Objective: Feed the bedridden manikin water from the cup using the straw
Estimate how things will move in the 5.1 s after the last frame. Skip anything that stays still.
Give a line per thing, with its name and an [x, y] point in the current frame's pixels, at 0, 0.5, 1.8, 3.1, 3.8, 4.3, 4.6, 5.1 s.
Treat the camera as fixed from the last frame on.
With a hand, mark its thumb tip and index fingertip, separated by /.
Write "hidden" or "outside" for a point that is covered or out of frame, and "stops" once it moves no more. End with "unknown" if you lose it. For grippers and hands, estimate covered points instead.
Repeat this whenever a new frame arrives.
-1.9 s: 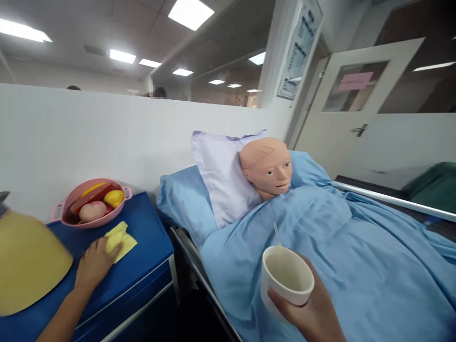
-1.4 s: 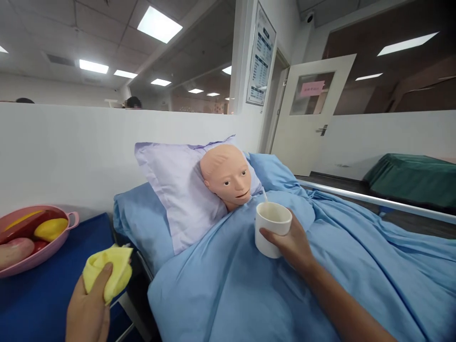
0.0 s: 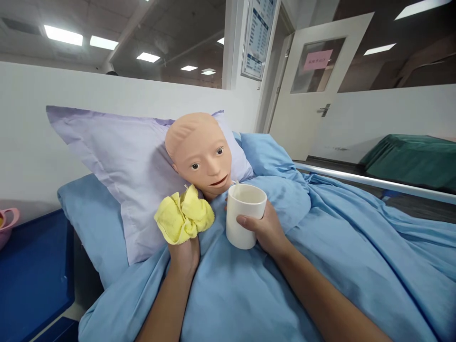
white cup with straw: [245, 216] [244, 218] [243, 226] stops
yellow cloth: [184, 216] [185, 219] [186, 219] [188, 224] stops
left hand: [180, 211]/[180, 197] [178, 213]/[181, 201] [188, 217]/[184, 204] [186, 224]/[186, 209] [186, 223]/[185, 209] [187, 225]/[188, 210] [187, 226]/[186, 211] [191, 227]/[186, 212]
right hand: [233, 215]/[234, 192] [233, 218]/[233, 190] [234, 227]/[230, 205] [238, 220]/[228, 202] [236, 221]/[228, 205] stops

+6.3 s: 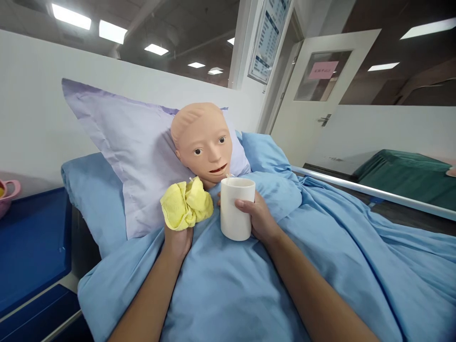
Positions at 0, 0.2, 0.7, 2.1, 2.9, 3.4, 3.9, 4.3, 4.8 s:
white cup with straw: [237, 209] [237, 209] [245, 207] [248, 205] [249, 202] [249, 202] [249, 202] [249, 204] [245, 208]
yellow cloth: [187, 204] [186, 204] hidden [247, 178] [229, 189] [231, 173] [224, 188] [230, 175] [214, 193]
right hand: [232, 201]/[226, 191] [232, 203]/[227, 189] [238, 198]/[242, 181] [250, 186]/[247, 175] [249, 186]/[246, 177] [249, 186]/[246, 177] [247, 187]/[244, 178] [249, 187]/[245, 176] [241, 198]/[234, 181]

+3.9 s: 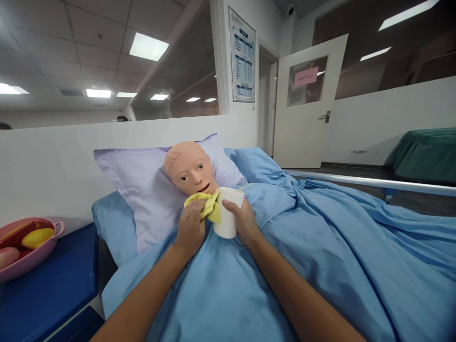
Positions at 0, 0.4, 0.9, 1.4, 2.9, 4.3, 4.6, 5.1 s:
white cup with straw: [228, 213] [227, 214] [223, 218] [212, 227] [214, 218] stops
yellow cloth: [205, 204] [209, 193] [200, 210] [192, 219] stops
left hand: [203, 211]/[209, 205] [210, 201]/[217, 198] [200, 217]/[200, 212] [187, 208]/[185, 210] [183, 209]/[183, 213] stops
right hand: [222, 201]/[224, 193] [222, 200]/[224, 191] [215, 210]/[215, 197] [208, 227]/[205, 214] [214, 210]/[206, 209] stops

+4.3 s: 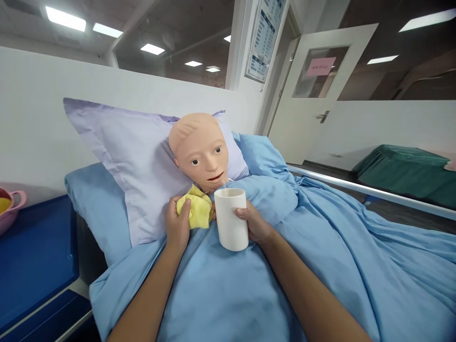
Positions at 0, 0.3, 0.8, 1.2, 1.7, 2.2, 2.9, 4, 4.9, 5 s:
white cup with straw: [232, 219] [230, 219] [231, 219] [231, 219] [231, 220] [230, 221] [230, 221] [231, 223] [245, 212] [246, 211]
yellow cloth: [195, 208] [194, 208] [194, 208] [194, 208] [195, 207] [194, 208] [193, 208] [197, 215] [235, 177] [227, 180]
left hand: [189, 199]/[187, 201] [188, 199]/[186, 200] [188, 199]/[186, 201] [188, 198]/[185, 200] [188, 198]/[186, 200] [187, 199]/[186, 201] [187, 200]/[185, 201] [199, 221]/[192, 213] [222, 183]/[239, 173] [221, 188]/[236, 177]
right hand: [233, 210]/[217, 205] [233, 211]/[217, 204] [233, 211]/[217, 204] [233, 210]/[217, 203] [231, 210]/[217, 204] [230, 212]/[217, 203] [229, 213]/[215, 203] [232, 216]/[219, 205] [248, 197]/[241, 187] [249, 197]/[242, 186]

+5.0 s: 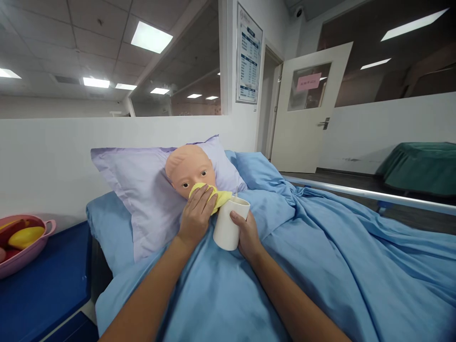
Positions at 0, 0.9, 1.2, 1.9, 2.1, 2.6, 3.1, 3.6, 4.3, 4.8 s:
white cup with straw: [230, 224] [230, 225] [230, 224] [229, 226] [230, 223] [228, 226] [230, 223] [228, 226] [216, 236] [218, 234]
yellow cloth: [212, 198] [215, 196] [208, 202] [221, 199] [210, 202] [221, 199] [208, 209] [195, 245] [189, 270] [188, 270]
left hand: [208, 205]/[219, 195] [208, 203]/[220, 193] [205, 213]/[215, 201] [211, 205]/[223, 194] [208, 212]/[217, 200] [211, 208]/[223, 199] [207, 217]/[215, 209] [188, 254]/[195, 240] [181, 281]/[188, 265] [181, 281]/[188, 267]
right hand: [229, 212]/[228, 202] [230, 211]/[226, 199] [229, 212]/[225, 200] [228, 212]/[226, 199] [229, 210]/[225, 199] [227, 212]/[227, 199] [228, 212]/[225, 202] [223, 218]/[221, 207] [210, 233]/[208, 219] [211, 222]/[208, 215]

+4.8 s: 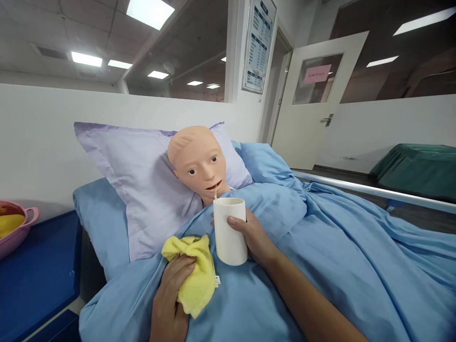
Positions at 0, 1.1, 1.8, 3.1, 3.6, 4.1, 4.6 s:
white cup with straw: [230, 231] [228, 231] [230, 231] [249, 218] [246, 218] [247, 219] [241, 222]
yellow cloth: [193, 272] [193, 273] [192, 271] [222, 218] [216, 220] [217, 215] outside
left hand: [184, 284]/[194, 268] [184, 284]/[195, 270] [185, 284]/[195, 269] [223, 214]/[231, 211] [217, 217]/[221, 215] [220, 210]/[220, 210] outside/[3, 284]
right hand: [224, 217]/[217, 209] [221, 215]/[216, 208] [224, 217]/[217, 208] [240, 204]/[247, 196] [239, 204]/[244, 197] [238, 204]/[243, 197] [237, 206]/[233, 196]

